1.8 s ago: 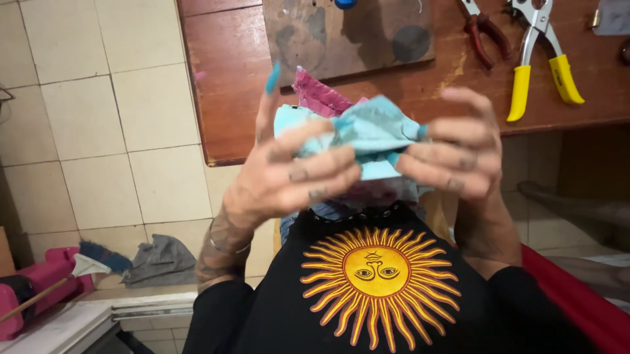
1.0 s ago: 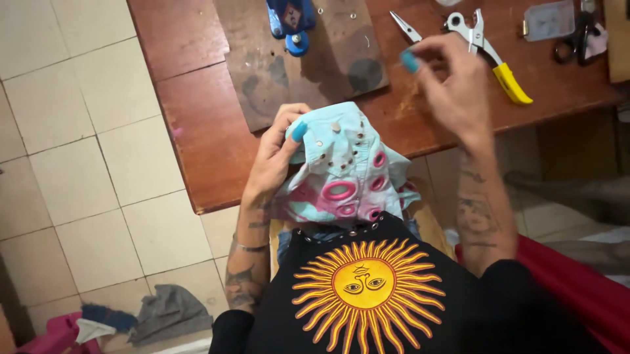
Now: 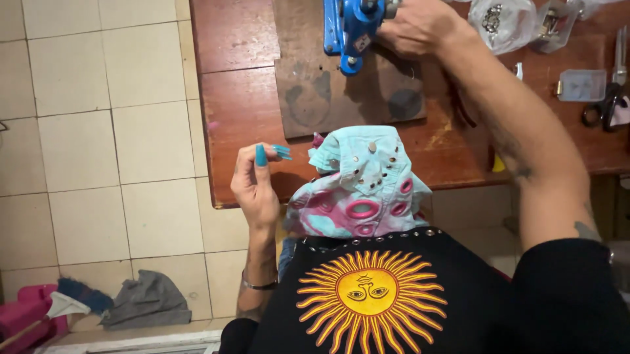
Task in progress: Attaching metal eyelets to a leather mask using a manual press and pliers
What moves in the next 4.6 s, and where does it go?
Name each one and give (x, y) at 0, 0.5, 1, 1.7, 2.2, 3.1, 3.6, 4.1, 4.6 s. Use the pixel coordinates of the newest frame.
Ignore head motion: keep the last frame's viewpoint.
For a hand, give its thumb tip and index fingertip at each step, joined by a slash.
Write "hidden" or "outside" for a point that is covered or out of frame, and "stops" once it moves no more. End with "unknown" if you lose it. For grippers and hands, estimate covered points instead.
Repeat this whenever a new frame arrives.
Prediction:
light blue and pink fabric piece with eyelets: (361, 185) (361, 185) (361, 185) (361, 185) (361, 185) (361, 185) (361, 185) (360, 197) (361, 200)
red-handled needle-nose pliers: (459, 103) (459, 103) (459, 103) (459, 103) (477, 104) (454, 200) (456, 140) (407, 110) (416, 127)
small metal eyelet stud: hidden hidden hidden hidden (343, 169) (382, 180) (389, 127) (358, 122) hidden
left hand: (259, 154)/(275, 155) (346, 183)/(343, 159) (359, 170)/(357, 158) (325, 161)/(321, 152) (333, 159)/(334, 147) (367, 178)/(366, 162) (331, 144)/(333, 127) (340, 147)/(345, 135) (354, 140)/(356, 134)
right hand: (388, 32)/(379, 32) (386, 141)/(387, 130) (371, 187)/(373, 164) (459, 106)/(490, 89) (459, 101)/(482, 120) (476, 164)/(493, 192) (461, 135)/(484, 131) (422, 105)/(426, 99) (426, 129)/(429, 119)

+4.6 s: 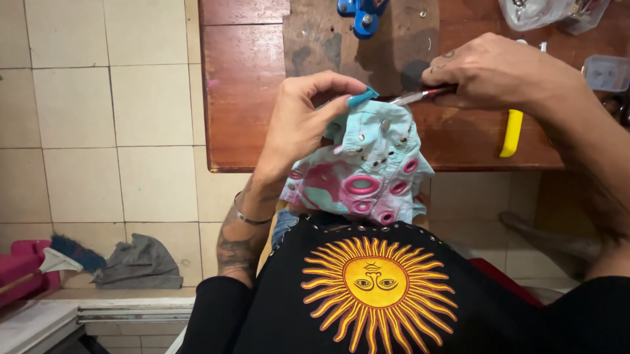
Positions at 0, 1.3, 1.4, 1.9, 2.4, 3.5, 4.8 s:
light blue and pink fabric piece with eyelets: (364, 165) (366, 170) (369, 167) (374, 162) (371, 147) (371, 162) (366, 180)
red-handled needle-nose pliers: (429, 93) (436, 103) (437, 109) (460, 96) (468, 45) (479, 54) (479, 54)
left hand: (362, 98)/(365, 91) (367, 101)/(374, 90) (362, 109)/(372, 82) (367, 118)/(374, 109) (365, 96)/(372, 85) (392, 126)/(399, 117) (403, 143)/(407, 137)
right hand: (438, 99)/(443, 88) (435, 126)/(450, 118) (437, 132)/(445, 128) (463, 113)/(458, 98) (465, 48)/(494, 49) (399, 99)/(404, 101) (432, 125)/(418, 136)

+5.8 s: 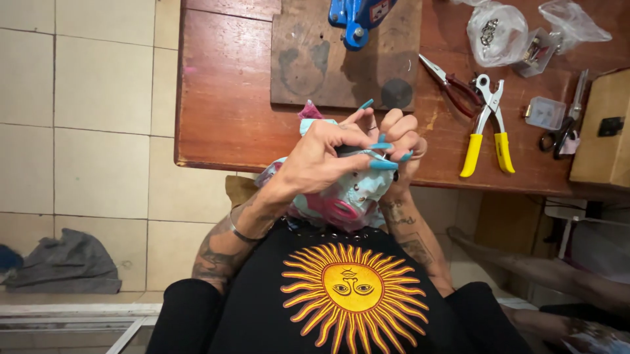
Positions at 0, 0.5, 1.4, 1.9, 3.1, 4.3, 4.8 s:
light blue and pink fabric piece with eyelets: (345, 189) (341, 187) (345, 191) (355, 190) (345, 130) (355, 134) (349, 134)
left hand: (381, 164)/(385, 156) (371, 156)/(374, 150) (347, 138)/(379, 115) (371, 132)/(373, 130) (350, 16)/(346, 22) (361, 51)/(363, 47) (344, 54)/(345, 52)
right hand: (402, 154)/(388, 160) (395, 152)/(382, 160) (394, 158)/(386, 156) (415, 128)/(409, 124) (375, 19)/(379, 30) (371, 16)/(386, 31) (365, 14)/(369, 25)

